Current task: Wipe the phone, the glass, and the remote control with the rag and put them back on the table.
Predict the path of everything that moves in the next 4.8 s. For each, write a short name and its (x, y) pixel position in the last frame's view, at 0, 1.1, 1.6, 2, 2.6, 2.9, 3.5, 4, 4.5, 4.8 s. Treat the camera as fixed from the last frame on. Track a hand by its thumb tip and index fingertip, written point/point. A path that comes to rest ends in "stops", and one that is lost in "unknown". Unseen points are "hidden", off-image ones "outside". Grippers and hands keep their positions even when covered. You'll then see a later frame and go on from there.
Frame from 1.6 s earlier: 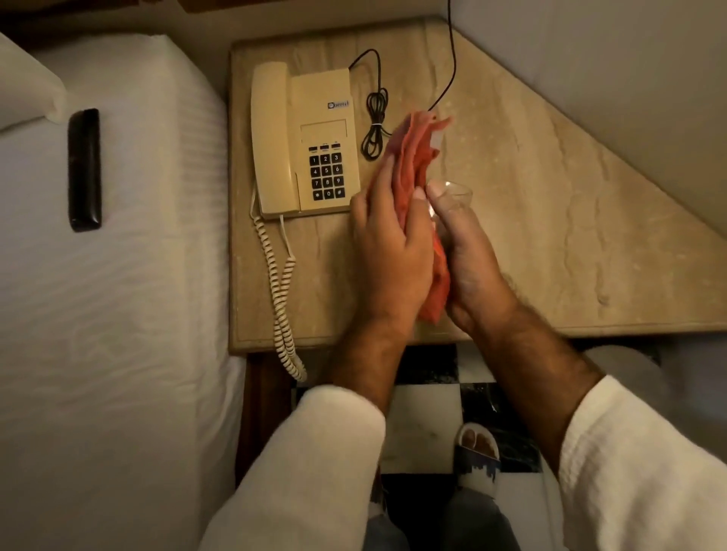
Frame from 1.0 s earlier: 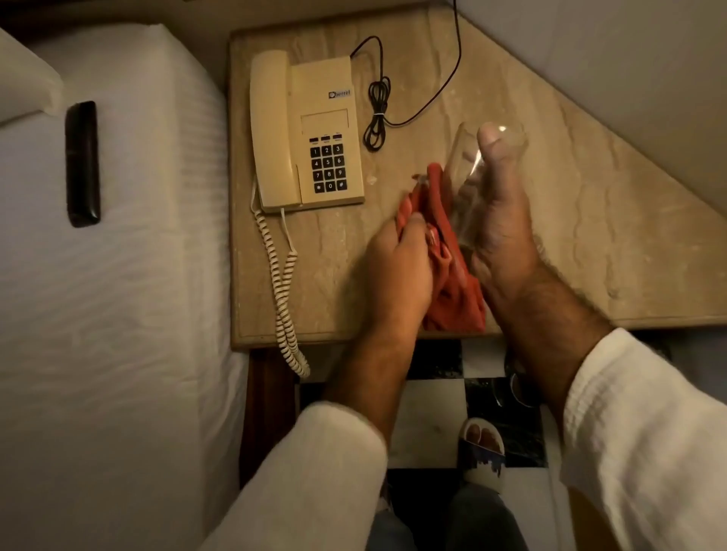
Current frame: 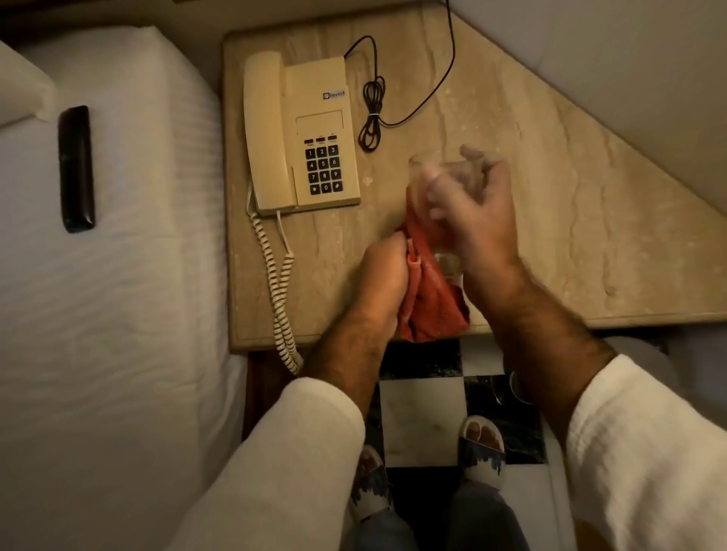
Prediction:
red cleaning rag: (429, 278) (352, 249) (333, 267) (333, 267) (333, 267) (344, 250) (422, 250) (423, 305) (417, 242) (357, 297)
clear drinking glass: (443, 207) (403, 130) stops
black remote control: (76, 169) (76, 169) (76, 169) (76, 169) (290, 249) (424, 280) (432, 245) (438, 221) (437, 261) (436, 250)
left hand: (411, 227)/(440, 241) (357, 283)/(338, 241) (362, 285)/(342, 243) (93, 182)/(33, 169) (257, 271)/(285, 265) (344, 273)/(336, 266) (433, 282)/(412, 231) (415, 327)/(410, 286) (412, 255)/(415, 228) (333, 274)/(324, 246)
right hand: (419, 174)/(450, 163) (381, 167)/(414, 106) (407, 254)/(436, 206) (408, 254)/(437, 206) (388, 226)/(379, 221) (454, 226)/(404, 239) (415, 257)/(394, 274) (448, 221)/(443, 199) (443, 221)/(420, 211) (434, 224)/(449, 197)

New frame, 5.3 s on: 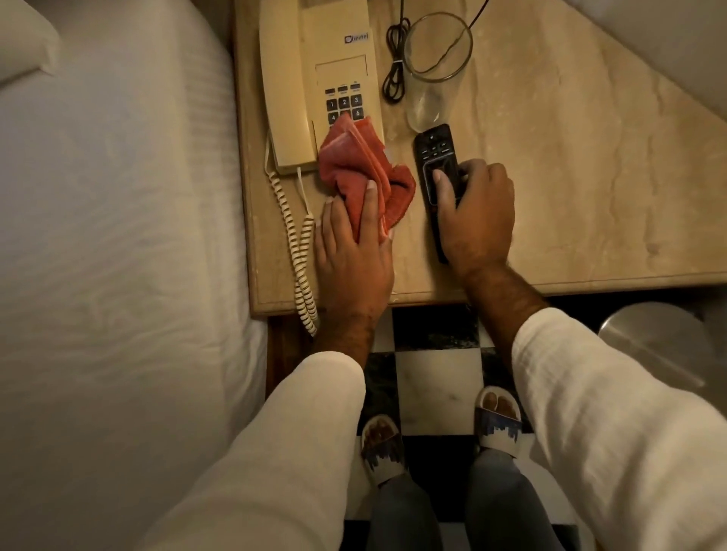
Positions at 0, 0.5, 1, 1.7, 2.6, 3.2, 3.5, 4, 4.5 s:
red cleaning rag: (363, 173) (365, 173) (365, 173) (368, 176) (407, 334) (395, 323) hidden hidden hidden
wooden drawer: hidden hidden hidden (406, 353) (406, 353) (404, 341) (403, 319) stops
left hand: (386, 240)/(362, 189) (387, 238)/(363, 190) (385, 238)/(364, 188) (379, 235)/(368, 189) (404, 353)/(398, 317) (347, 360)/(396, 348) (346, 343)/(360, 345) (320, 304)/(319, 302) (300, 361)/(334, 363)
right hand: (443, 168)/(463, 168) (424, 332)/(419, 330) (407, 318)/(399, 320) (461, 376)/(455, 386) (471, 181)/(487, 128) stops

